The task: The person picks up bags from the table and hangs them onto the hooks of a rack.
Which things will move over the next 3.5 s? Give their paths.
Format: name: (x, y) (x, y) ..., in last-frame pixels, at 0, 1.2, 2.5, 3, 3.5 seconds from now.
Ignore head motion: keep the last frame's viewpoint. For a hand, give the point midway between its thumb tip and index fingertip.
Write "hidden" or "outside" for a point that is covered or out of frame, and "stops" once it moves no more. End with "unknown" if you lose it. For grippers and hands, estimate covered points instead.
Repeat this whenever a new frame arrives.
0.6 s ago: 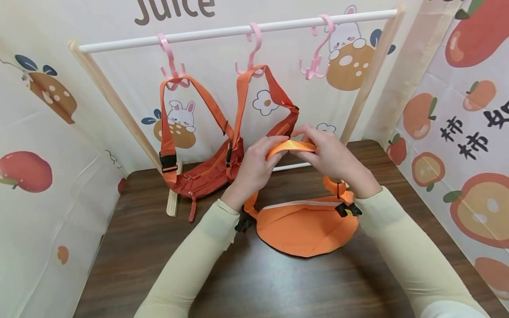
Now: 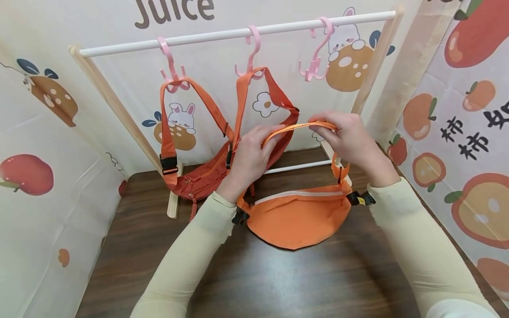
bright orange waist bag: (298, 217) (300, 183) (302, 171) (302, 174) (301, 176)
left hand: (283, 131) (288, 89) (293, 71) (293, 78) (289, 90)
right hand: (311, 127) (333, 70) (334, 56) (331, 63) (331, 69)

